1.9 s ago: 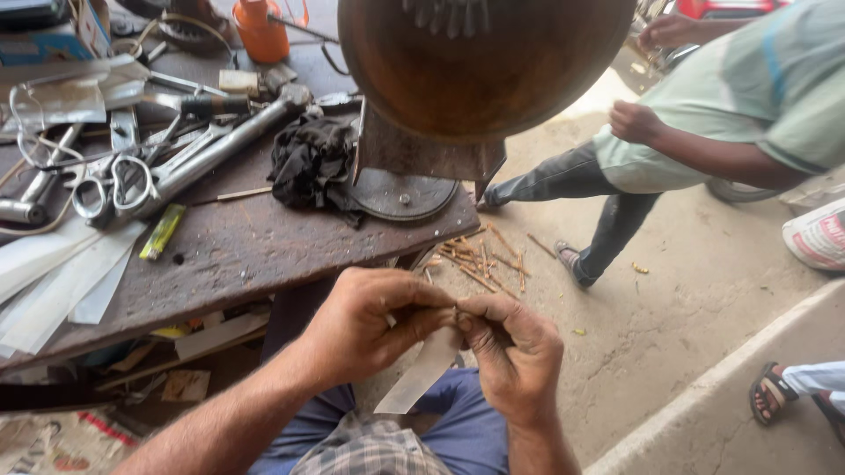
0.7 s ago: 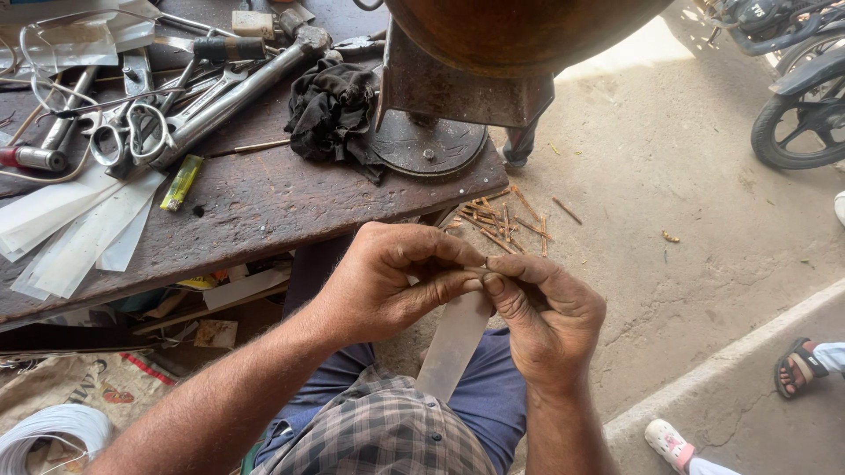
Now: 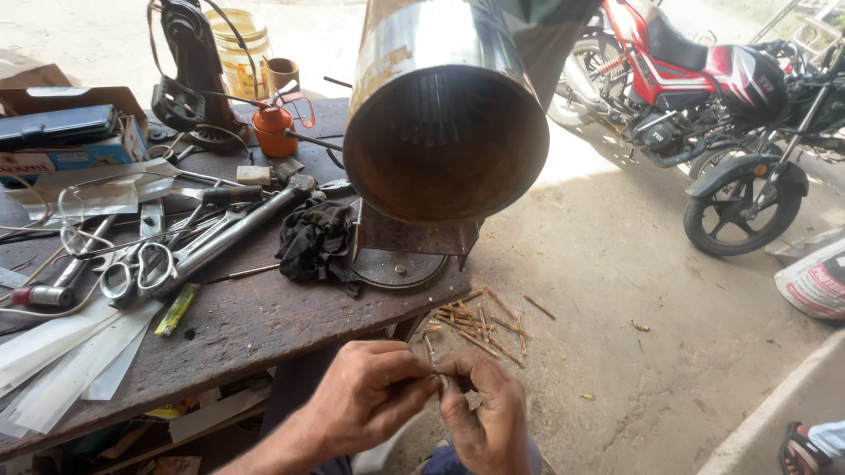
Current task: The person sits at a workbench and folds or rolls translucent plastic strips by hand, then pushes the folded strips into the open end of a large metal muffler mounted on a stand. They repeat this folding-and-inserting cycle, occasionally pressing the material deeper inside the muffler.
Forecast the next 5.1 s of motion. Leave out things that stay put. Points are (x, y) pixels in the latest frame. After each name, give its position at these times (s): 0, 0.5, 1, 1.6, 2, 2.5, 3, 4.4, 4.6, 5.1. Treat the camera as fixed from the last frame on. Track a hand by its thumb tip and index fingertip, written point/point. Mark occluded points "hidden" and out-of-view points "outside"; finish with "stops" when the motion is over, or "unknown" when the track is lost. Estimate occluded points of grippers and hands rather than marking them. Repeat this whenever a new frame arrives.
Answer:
translucent plastic strip: (433, 393) (403, 396) (405, 401) (436, 389) (458, 379) (417, 420) (430, 441) (420, 456) (423, 456) (403, 437)
left hand: (432, 386)/(422, 384) (398, 380)/(403, 382) (397, 409)/(390, 407) (404, 384)/(400, 383) (443, 447)/(443, 420) (425, 363)/(432, 339) (424, 379)/(434, 370) (430, 392)/(438, 371) (433, 390)/(441, 370) (423, 386)/(421, 372)
right hand: (443, 382)/(444, 368) (436, 383)/(427, 368) (407, 401)/(415, 395) (444, 373)/(446, 370) (468, 350)/(465, 335) (440, 394)/(441, 355) (452, 385)/(451, 363) (456, 393)/(459, 374) (457, 389)/(459, 371) (448, 387)/(444, 374)

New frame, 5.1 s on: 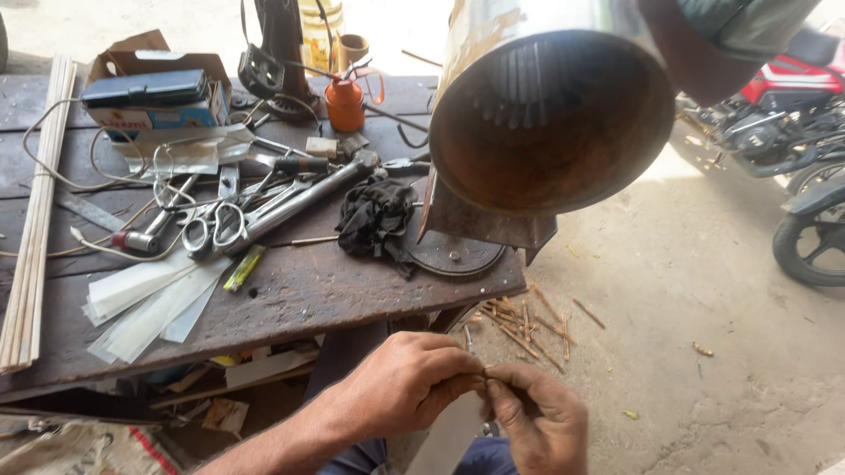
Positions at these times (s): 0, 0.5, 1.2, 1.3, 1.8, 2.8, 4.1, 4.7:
translucent plastic strip: (449, 435) (419, 440) (409, 433) (437, 413) (471, 368) (429, 370) hidden hidden
large metal muffler cylinder on swivel stand: (544, 79) (544, 79) (544, 79) (544, 79) (544, 79) (544, 79) (611, 65) (609, 64)
left hand: (478, 390)/(476, 375) (455, 370)/(450, 366) (459, 404)/(450, 392) (462, 398)/(454, 384) (458, 365)/(456, 365) (406, 350)/(413, 354) (589, 195)/(636, 60) (602, 202)/(631, 72)
right hand: (496, 391)/(493, 377) (494, 368)/(488, 367) (465, 395)/(467, 385) (468, 393)/(466, 382) (488, 363)/(488, 364) (440, 399)/(440, 347) (629, 128)/(630, 104) (626, 106)/(628, 110)

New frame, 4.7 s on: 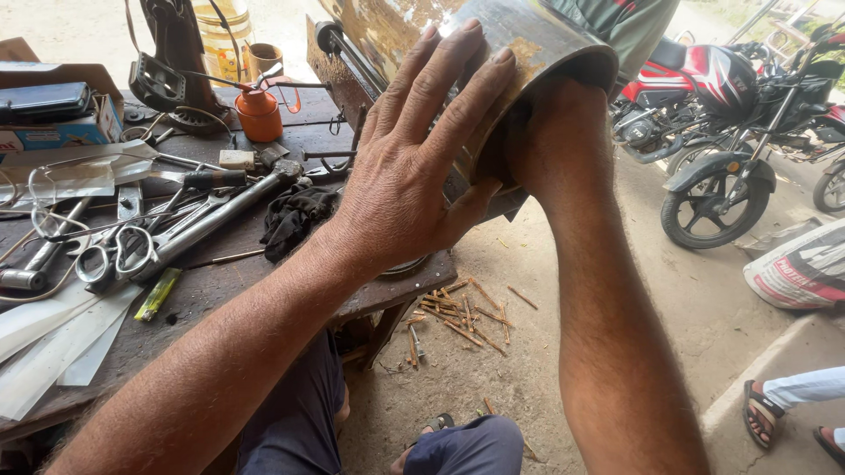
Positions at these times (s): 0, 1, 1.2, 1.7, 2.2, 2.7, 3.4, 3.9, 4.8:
large metal muffler cylinder on swivel stand: (488, 63) (490, 62) (495, 61) (496, 62) (504, 66) (507, 69) (507, 77) (500, 79) (497, 81)
left hand: (501, 186)/(500, 68) (487, 180)/(497, 63) (499, 188)/(490, 68) (464, 149)/(500, 52) (499, 113)/(524, 32) (489, 125)/(514, 54) (474, 126)/(512, 51) (466, 133)/(505, 57) (459, 125)/(501, 39)
right hand: (514, 102)/(517, 105) (476, 103)/(491, 47) (501, 135)/(508, 98) (497, 117)/(510, 87) (490, 138)/(491, 116) (487, 142)/(498, 120) (503, 163)/(511, 142) (499, 147)/(506, 143) (484, 232)/(486, 169)

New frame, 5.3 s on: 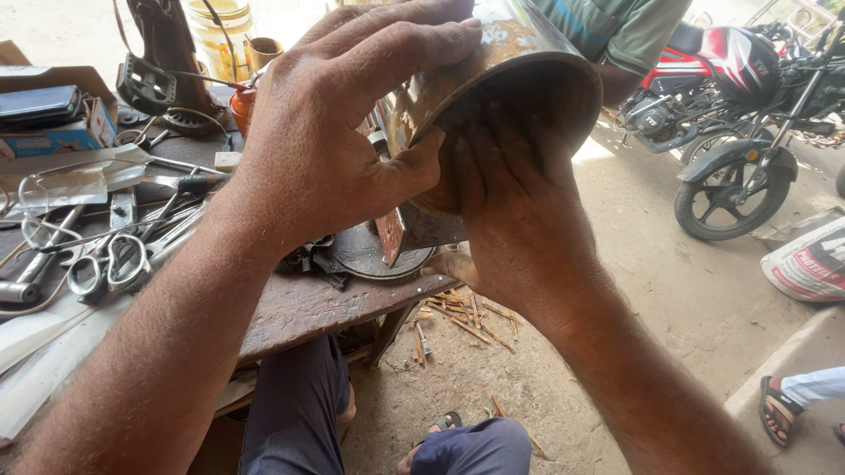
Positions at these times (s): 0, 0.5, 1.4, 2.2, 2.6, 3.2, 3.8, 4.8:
translucent plastic strip: hidden hidden hidden hidden hidden outside (309, 430) (368, 428)
large metal muffler cylinder on swivel stand: (478, 82) (473, 80) (478, 78) (473, 92) (400, 110) (436, 76) (473, 76) (473, 76)
left hand: (423, 123)/(459, 45) (413, 130)/(454, 43) (435, 141)/(447, 50) (201, 245)/(177, 211) (17, 349)/outside outside (291, 376)/(291, 386) (357, 399)/(364, 371)
right hand: (448, 261)/(463, 136) (443, 249)/(462, 131) (423, 273)/(453, 188) (418, 251)/(467, 194) (440, 260)/(463, 222) (414, 252)/(470, 206) (363, 362)/(375, 318) (386, 406)/(385, 364)

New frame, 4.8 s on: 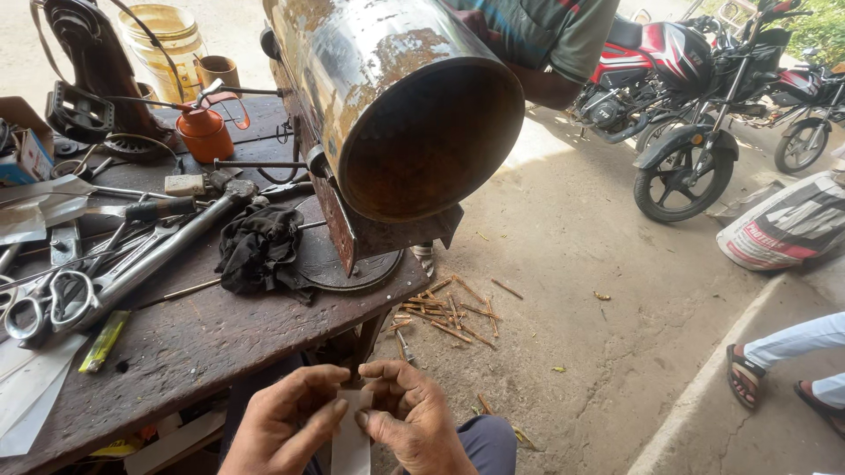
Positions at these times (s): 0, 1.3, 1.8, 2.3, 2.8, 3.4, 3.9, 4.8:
translucent plastic strip: (351, 442) outside outside (373, 447) (334, 468) (354, 456) (359, 371) (374, 459)
left hand: (338, 414)/(343, 384) (377, 422)/(385, 401) (377, 416)/(370, 408) (365, 400)/(357, 397) (359, 425)/(366, 431) (363, 424)/(351, 425) (348, 405)/(353, 380) (371, 397)/(377, 391)
right hand: (367, 417)/(363, 375) (404, 414)/(401, 395) (394, 407)/(392, 399) (378, 399)/(384, 395) (360, 439)/(360, 428) (370, 410)/(374, 406) (408, 357)/(385, 359) (389, 394)/(382, 375)

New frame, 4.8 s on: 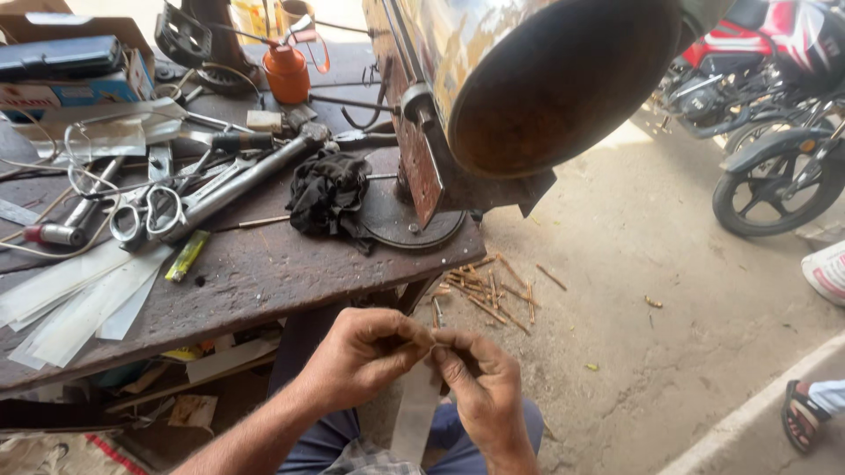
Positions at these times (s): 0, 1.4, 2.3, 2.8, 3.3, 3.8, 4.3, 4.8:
translucent plastic strip: (417, 409) (422, 411) (378, 410) (403, 391) (396, 392) (400, 353) (414, 356) (398, 334)
left hand: (423, 351)/(428, 347) (426, 369)/(423, 357) (417, 355)/(400, 355) (407, 361)/(409, 372) (396, 378)/(394, 365) (389, 332)/(382, 336) (403, 357)/(409, 341) (383, 321)/(386, 319)
right hand: (438, 353)/(433, 334) (433, 362)/(433, 360) (421, 354)/(429, 353) (412, 378)/(412, 357) (411, 374)/(410, 359) (446, 320)/(447, 324) (422, 349)/(417, 343) (418, 356)/(407, 313)

